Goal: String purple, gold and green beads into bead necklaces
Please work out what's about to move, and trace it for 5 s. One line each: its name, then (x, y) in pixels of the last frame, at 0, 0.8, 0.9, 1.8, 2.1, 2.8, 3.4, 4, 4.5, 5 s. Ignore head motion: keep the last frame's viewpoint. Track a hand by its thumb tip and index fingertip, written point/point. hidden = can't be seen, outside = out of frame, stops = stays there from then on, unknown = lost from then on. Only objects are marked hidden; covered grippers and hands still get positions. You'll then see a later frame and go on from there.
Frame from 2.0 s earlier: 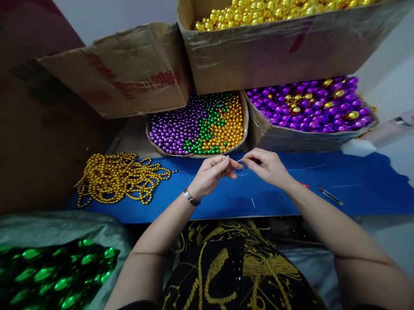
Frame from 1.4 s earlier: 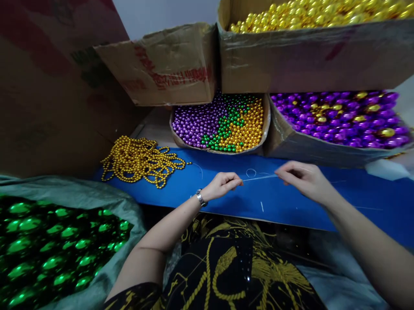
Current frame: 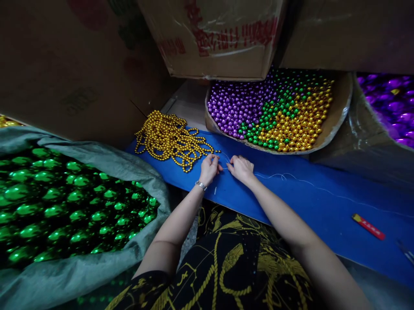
thin white thread: (281, 177) (272, 180) (290, 180) (331, 191) (334, 193) (332, 192) (330, 191) (332, 192) (330, 190) (337, 194)
long gold bead strand: (169, 139) (171, 144) (173, 145) (189, 143) stops
left hand: (219, 156)/(219, 159) (266, 169)/(271, 162) (286, 174)/(290, 166) (286, 181)/(275, 182) (279, 177)/(272, 179) (279, 179)/(272, 181) (281, 175)/(274, 180) (273, 176)/(274, 179) (270, 176)/(274, 178) (279, 176)/(273, 181)
right hand: (228, 164)/(231, 164) (272, 170)/(262, 163) (295, 174)/(282, 164) (279, 183)/(276, 178) (286, 184)/(279, 182) (277, 181)/(274, 176) (280, 174)/(276, 175) (277, 176)/(274, 174) (279, 176)/(273, 176) (296, 167)/(294, 168)

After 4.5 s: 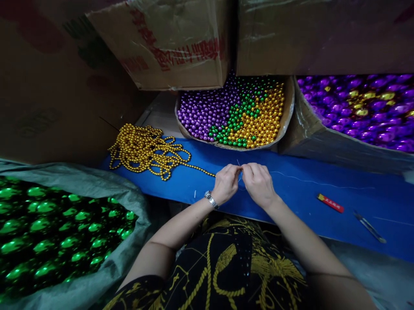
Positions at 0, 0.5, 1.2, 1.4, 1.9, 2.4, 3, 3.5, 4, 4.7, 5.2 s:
thin white thread: (286, 176) (290, 177) (293, 179) (292, 179) (275, 175) (272, 169) stops
long gold bead strand: (146, 151) (146, 150) (146, 151) (142, 151) (141, 153) (154, 151) stops
short gold bead strand: hidden hidden hidden hidden (248, 167) (235, 196) (231, 202) (236, 202) (235, 202) (234, 202) (231, 201)
left hand: (238, 171)/(243, 173) (244, 170)/(242, 176) (241, 171)/(239, 172) (240, 172)/(240, 171) (215, 170)/(215, 167) (201, 192)/(201, 191) (198, 196)/(198, 195) (194, 195)/(195, 194) (193, 195)/(195, 195) (192, 193)/(195, 194) (194, 192)/(195, 190)
right hand: (246, 170)/(242, 171) (255, 159)/(256, 160) (254, 166)/(250, 160) (251, 165)/(240, 163) (293, 172)/(287, 168) (274, 201)/(273, 202) (273, 207)/(274, 211) stops

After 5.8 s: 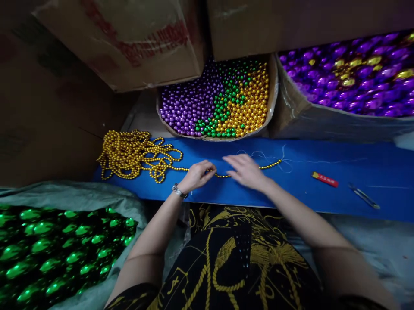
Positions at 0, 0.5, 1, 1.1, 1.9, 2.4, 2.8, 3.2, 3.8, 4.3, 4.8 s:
thin white thread: (285, 160) (257, 151) (262, 152) (260, 152) (259, 151) (268, 149) (261, 150) (260, 149) (266, 149) (293, 168) (308, 157)
short gold bead strand: (262, 168) (278, 164) (293, 161) (293, 161) (293, 161) (293, 161) (293, 161) (293, 161) (293, 161) (288, 161) (277, 166)
metal thread snips: (364, 196) (362, 194) (360, 192) (355, 190) (223, 156) (242, 153) (222, 148) (222, 148) (238, 150) (348, 144) (375, 226)
left hand: (214, 171)/(214, 175) (170, 161)/(168, 163) (182, 159)/(180, 161) (183, 158)/(182, 161) (179, 156)/(179, 160) (182, 148)/(183, 152) (180, 151)/(182, 154) (178, 151)/(180, 154) (199, 153)/(197, 152) (279, 159)/(284, 173) (323, 205)/(320, 209)
right hand: (232, 171)/(227, 162) (301, 151)/(299, 151) (351, 188)/(364, 193) (346, 186)/(362, 195) (221, 160)/(224, 160) (238, 156)/(239, 150) (220, 153)/(222, 150) (219, 152)/(221, 151) (235, 155)/(236, 153) (330, 155)/(322, 149) (380, 235)/(358, 224)

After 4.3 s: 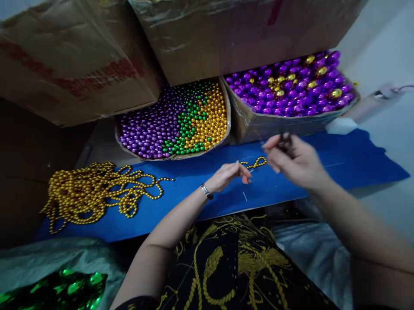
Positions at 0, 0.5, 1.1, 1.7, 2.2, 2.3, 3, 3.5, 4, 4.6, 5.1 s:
thin white thread: (254, 171) (267, 156) (293, 155) (297, 154) (278, 152) (273, 152) (256, 153) (256, 152) (257, 153) (243, 143) (259, 120)
short gold bead strand: (256, 163) (249, 169) (254, 169) (261, 171) (259, 167) (257, 167) (244, 165) (244, 165) (244, 165) (244, 165) (252, 149)
metal thread snips: (275, 146) (325, 202) (307, 202) (314, 181) stops
long beading needle: (334, 164) (334, 164) (334, 164) (334, 164) (317, 160) (289, 158) (235, 172) (235, 172) (235, 176) (256, 157) (354, 12)
left hand: (240, 165)/(249, 176) (287, 196)/(286, 200) (302, 196)/(302, 202) (273, 173)/(266, 176) (251, 168)/(248, 170) (247, 167)/(245, 169) (229, 170)/(229, 170) (230, 169)/(229, 170) (232, 168)/(231, 170) (244, 108)/(243, 114) unknown
right hand: (269, 156)/(264, 152) (329, 209)/(316, 204) (314, 204)/(305, 202) (319, 177)/(315, 174) (316, 163)/(313, 162) (295, 160)/(292, 159) (242, 176)/(236, 175) (242, 177)/(237, 176) (240, 179)/(235, 179) (246, 141)/(235, 135) outside

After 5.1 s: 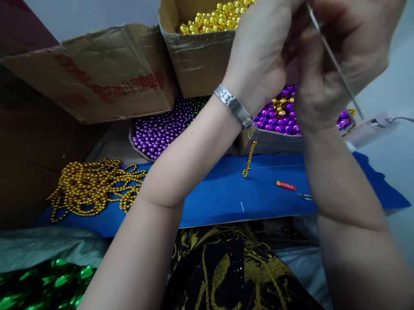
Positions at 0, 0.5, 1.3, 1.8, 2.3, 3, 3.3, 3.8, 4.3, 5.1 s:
thin white thread: (258, 135) (302, 169) (247, 184) (251, 144) (242, 148) (232, 151) (237, 154) (242, 153) (254, 154) (240, 152)
short gold bead strand: (250, 159) (266, 178) (257, 169) (261, 157) (267, 158) (271, 160) stops
long beading needle: (335, 62) outside (259, 128) (255, 88) (242, 119) (229, 147) (233, 142) (251, 144) (263, 140) (238, 143)
small green bead: hidden hidden hidden hidden (208, 130) (205, 133) (237, 147) (258, 153) (270, 151) (244, 151)
right hand: (317, 27)/(300, 18) outside (259, 147)/(253, 146) (260, 119)/(252, 120) unknown

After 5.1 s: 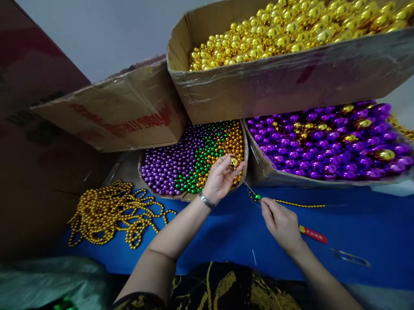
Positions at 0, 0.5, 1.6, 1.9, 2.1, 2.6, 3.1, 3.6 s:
thin white thread: (252, 198) (250, 199) (250, 202) (250, 200) (250, 198) (249, 194) (251, 195) (263, 201)
long beading needle: (250, 189) (248, 190) (252, 192) (248, 193) (243, 194) (240, 194) (239, 194) (243, 210)
small green bead: (257, 197) (253, 197) (255, 199) (251, 199) (247, 202) (246, 202) (246, 202) (247, 212)
large gold bead: (234, 162) (237, 174) (251, 190) (247, 191) (243, 193) (239, 192) (238, 193) (242, 210)
small purple bead: hidden hidden hidden hidden (199, 167) (217, 175) (220, 177) (235, 208)
left hand: (231, 157)/(231, 156) (238, 177)/(236, 168) (191, 164)/(194, 163) (191, 172)/(194, 170) (200, 169)/(202, 166) (215, 174)/(218, 170) (219, 181)/(219, 176) (230, 208)/(232, 206)
right hand: (264, 205)/(259, 201) (259, 203)/(255, 202) (259, 206)/(256, 205) (257, 206)/(254, 206) (254, 208)/(250, 206) (252, 209)/(247, 206) (253, 209)/(247, 204) (251, 213)/(247, 208)

